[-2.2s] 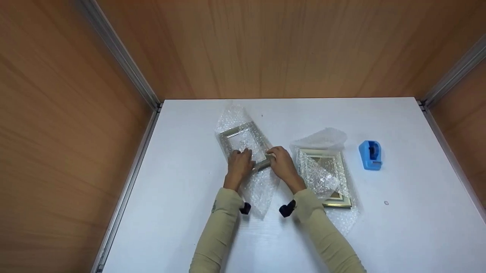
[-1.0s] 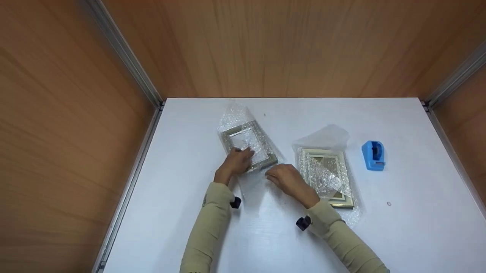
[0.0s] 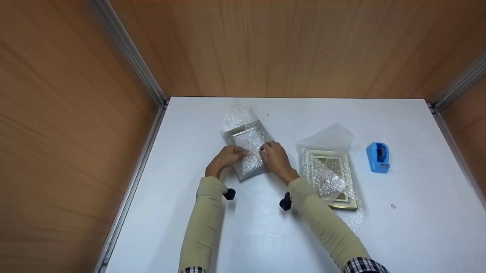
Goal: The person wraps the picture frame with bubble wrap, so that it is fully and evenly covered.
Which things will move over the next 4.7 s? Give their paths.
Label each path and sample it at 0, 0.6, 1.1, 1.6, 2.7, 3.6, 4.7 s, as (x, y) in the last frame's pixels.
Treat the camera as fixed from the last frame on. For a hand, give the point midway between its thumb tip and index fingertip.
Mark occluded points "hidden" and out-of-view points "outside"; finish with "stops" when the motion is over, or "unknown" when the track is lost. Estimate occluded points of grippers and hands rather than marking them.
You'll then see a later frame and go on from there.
left hand: (243, 152) (245, 152) (235, 144) (234, 144) (235, 143) (234, 142) (224, 119)
right hand: (256, 152) (246, 165) (247, 165) (250, 157) (255, 149) (245, 158) (244, 158)

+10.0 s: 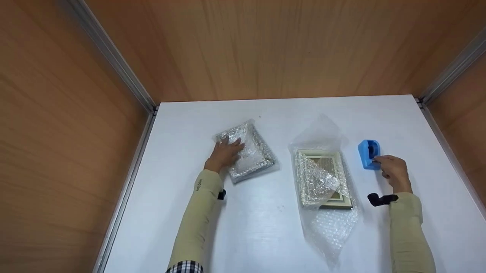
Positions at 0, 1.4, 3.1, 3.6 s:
piece of clear tape: hidden (368, 162) (364, 177) (325, 159)

